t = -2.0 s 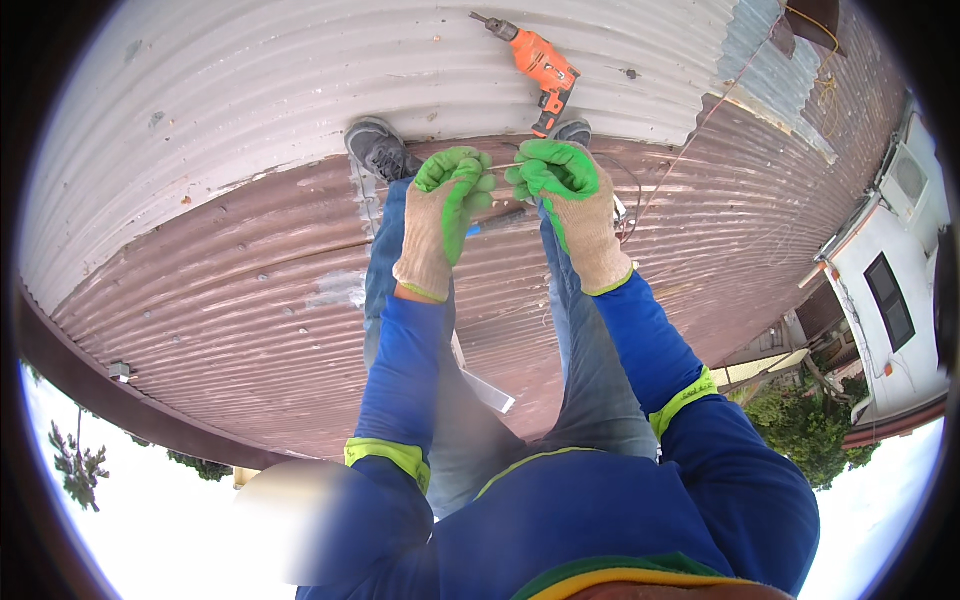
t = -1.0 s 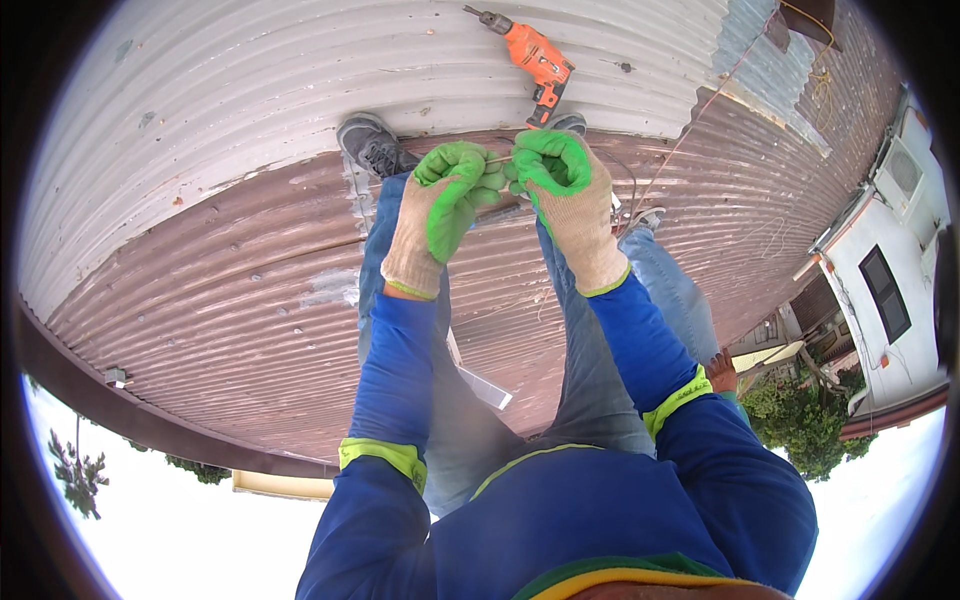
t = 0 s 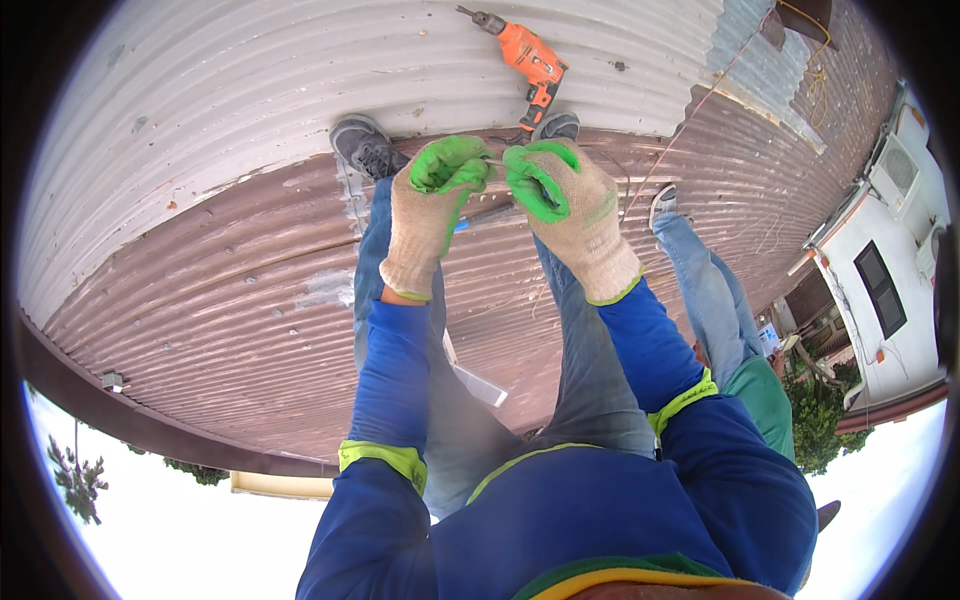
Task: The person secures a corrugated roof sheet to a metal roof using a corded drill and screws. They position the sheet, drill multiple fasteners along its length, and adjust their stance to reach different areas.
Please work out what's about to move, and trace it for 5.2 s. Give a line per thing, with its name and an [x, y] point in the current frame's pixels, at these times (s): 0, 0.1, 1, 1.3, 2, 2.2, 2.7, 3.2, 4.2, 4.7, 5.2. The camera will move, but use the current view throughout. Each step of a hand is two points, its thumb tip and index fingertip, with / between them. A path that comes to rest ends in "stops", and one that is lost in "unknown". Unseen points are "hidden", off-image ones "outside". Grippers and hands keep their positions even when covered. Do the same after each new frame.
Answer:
metal roofing screw: [494, 162] [494, 166] [515, 175] [521, 175] [521, 175] [521, 181] [525, 178] [514, 178] [552, 322] [570, 498] [567, 495]
left hand: [473, 165]/[476, 145] [473, 167]/[476, 150] [494, 186]/[495, 167] [497, 184]/[500, 171] [501, 189]/[510, 165] [501, 189]/[507, 168] [508, 190]/[517, 167] [500, 187]/[502, 164] [532, 342]/[532, 318] [557, 511]/[555, 493] [569, 517]/[558, 508]
right hand: [517, 180]/[514, 156] [519, 184]/[515, 159] [542, 186]/[541, 157] [542, 179]/[539, 158] [545, 186]/[547, 166] [549, 190]/[548, 169] [557, 186]/[554, 161] [537, 185]/[538, 174] [577, 334]/[559, 304] [608, 493]/[578, 494] [590, 480]/[581, 477]

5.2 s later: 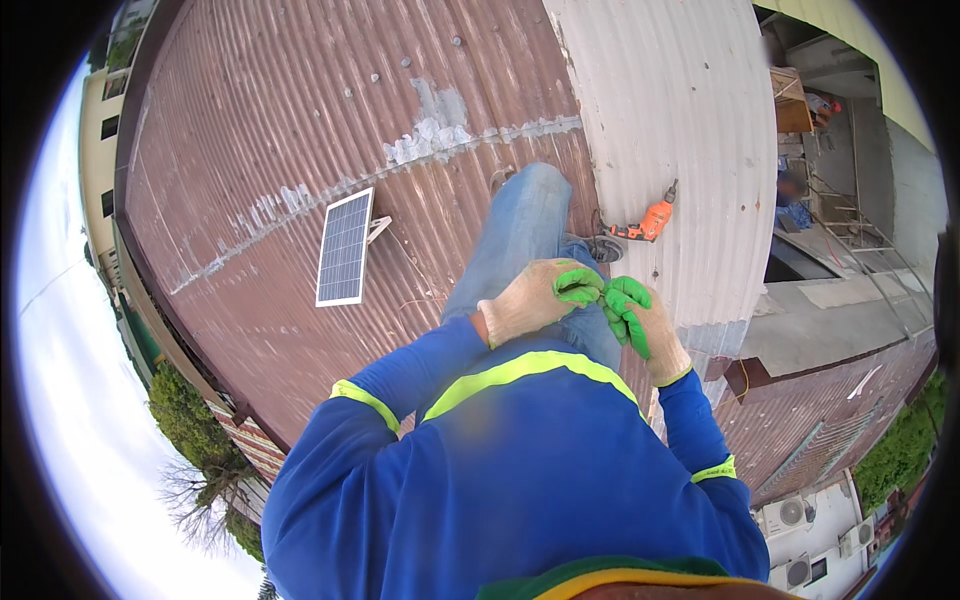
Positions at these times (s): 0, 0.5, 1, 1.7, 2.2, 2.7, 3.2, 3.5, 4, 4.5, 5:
metal roofing screw: [603, 292] [571, 260] [427, 236] [287, 31] outside outside hidden hidden hidden hidden hidden
left hand: [591, 304]/[601, 289] [555, 262]/[562, 255] [420, 239]/[430, 237] [292, 182]/[302, 178] outside unknown
right hand: [613, 302]/[607, 297] [578, 279]/[580, 267] [434, 238]/[431, 229] [309, 178]/[309, 168] outside unknown

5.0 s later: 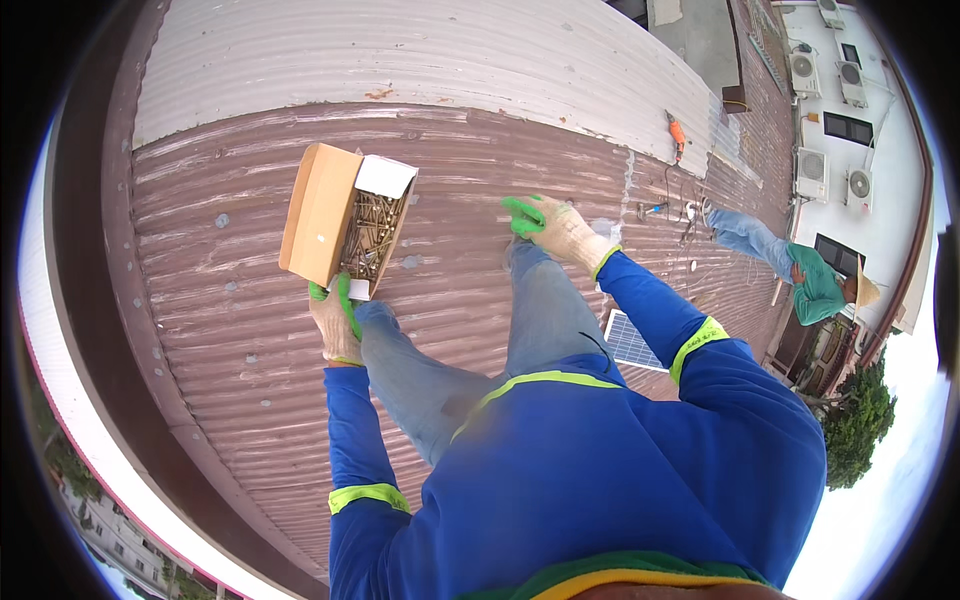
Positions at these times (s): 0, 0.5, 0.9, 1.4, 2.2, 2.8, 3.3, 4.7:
orange corded drill: [678, 135] [678, 135] [678, 135] [678, 135] [678, 135] [678, 135] [678, 135] [698, 204]
cardboard box of screws: [353, 219] [407, 85] [501, 36] [590, 37] [683, 112] [677, 147] [646, 132] [632, 138]
left hand: [345, 274]/[331, 262] [373, 148]/[359, 125] [471, 97]/[454, 77] [564, 58]/[552, 46] [677, 144]/[663, 131] [671, 175]/[659, 166] [641, 155]/[634, 150] [630, 157]/[624, 157]
right hand: [521, 230]/[511, 205] [637, 322]/[634, 318] [673, 266]/[668, 260] [755, 264]/[753, 254] [732, 273]/[728, 267] [767, 237]/[764, 229] [725, 210]/[719, 208] [711, 221]/[709, 222]

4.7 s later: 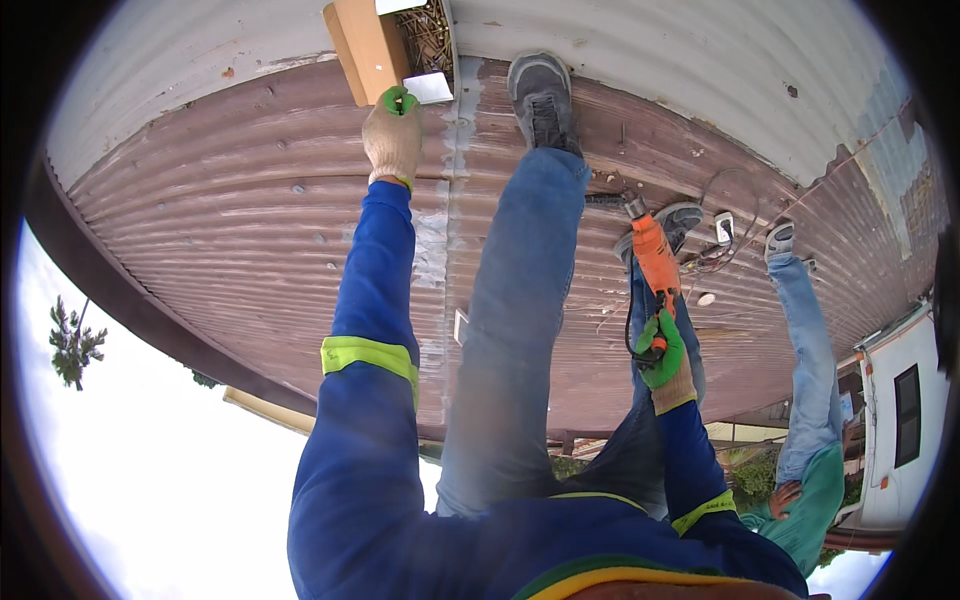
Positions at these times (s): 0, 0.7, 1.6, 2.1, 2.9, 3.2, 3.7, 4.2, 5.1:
orange corded drill: [655, 258] [672, 257] [667, 249] [670, 246] [703, 257] [737, 282] [788, 414] [712, 529] outside
left hand: [412, 97]/[406, 93] [439, 52]/[422, 41] [434, 59]/[432, 56] [431, 48]/[431, 51] [452, 149]/[447, 124] [475, 252]/[480, 224] [493, 288]/[500, 267] [491, 306]/[488, 297] [694, 559]/[733, 556]
right hand: [668, 313]/[660, 313] [684, 324]/[675, 324] [683, 317]/[673, 319] [683, 315]/[672, 315] [681, 305]/[677, 302] [700, 314]/[698, 314] [729, 430]/[737, 414] [692, 498]/[697, 480] outside/[684, 584]

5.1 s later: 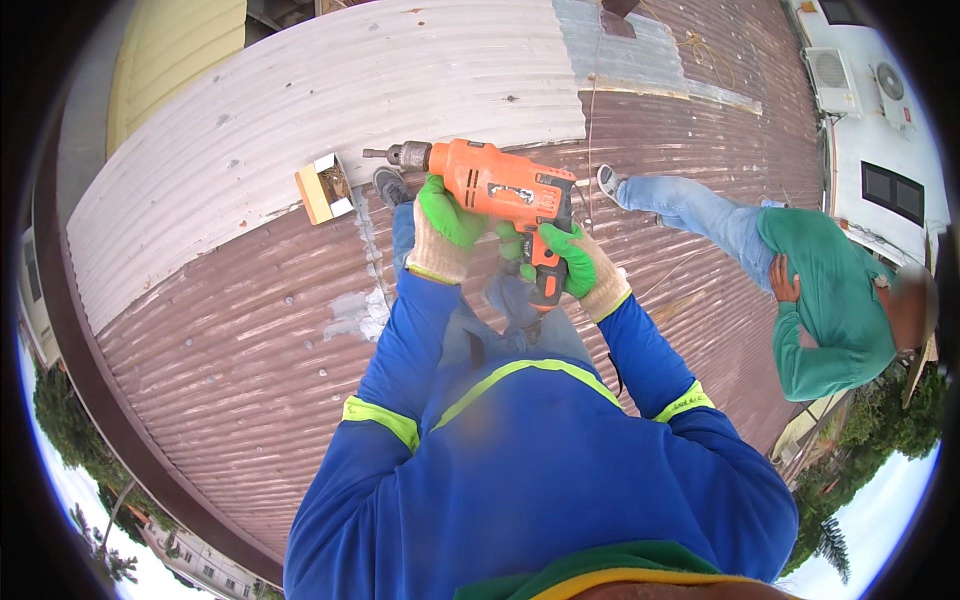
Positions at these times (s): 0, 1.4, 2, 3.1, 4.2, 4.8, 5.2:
orange corded drill: [502, 184] [527, 233] [531, 239] [428, 209] stops
metal roofing screw: hidden [397, 203] [391, 210] [378, 159] [413, 179] stops
left hand: [439, 165]/[463, 150] [408, 211]/[418, 202] [380, 207]/[388, 197] [386, 159]/[393, 161] [418, 181]/[421, 185] stops
right hand: [548, 225]/[518, 211] [559, 286]/[539, 268] [562, 298]/[547, 272] [468, 237]/[442, 171] [450, 201]/[438, 174] stops

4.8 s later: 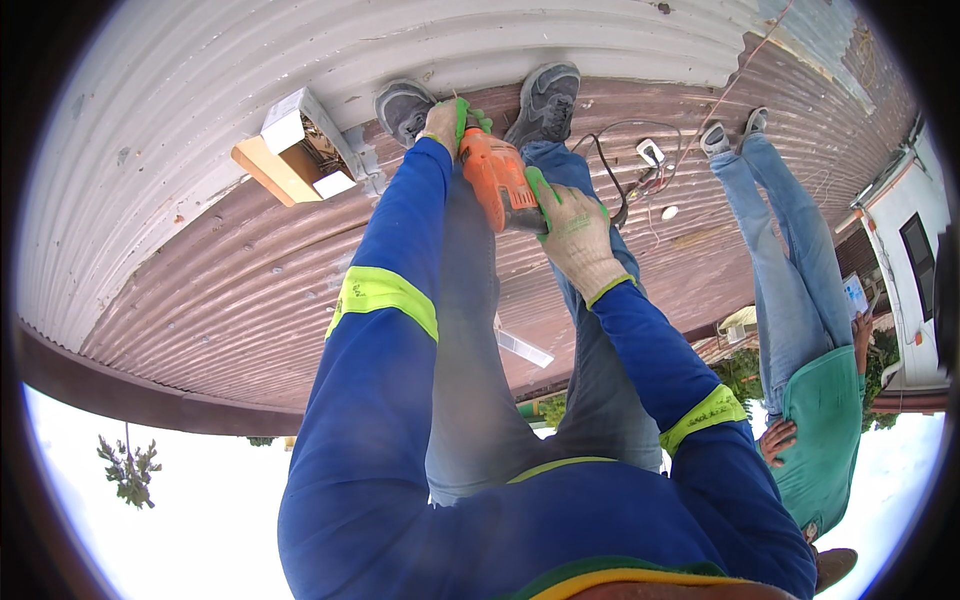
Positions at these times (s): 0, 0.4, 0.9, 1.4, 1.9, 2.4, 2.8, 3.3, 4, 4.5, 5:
orange corded drill: [497, 180] [495, 180] [493, 180] [495, 180] [502, 166] [505, 162] stops
left hand: [465, 103]/[470, 104] [464, 104]/[469, 106] [464, 103]/[468, 103] [465, 103]/[469, 104] [492, 118]/[500, 144] [490, 117]/[496, 126] [490, 119]/[495, 129] [487, 117]/[491, 125] stops
right hand: [544, 227]/[531, 171] [544, 229]/[531, 173] [540, 226]/[529, 174] [542, 227]/[529, 169] [537, 210]/[531, 155] [523, 204]/[533, 146] [524, 207]/[532, 151] [525, 207]/[529, 151] [522, 203]/[528, 147] stops

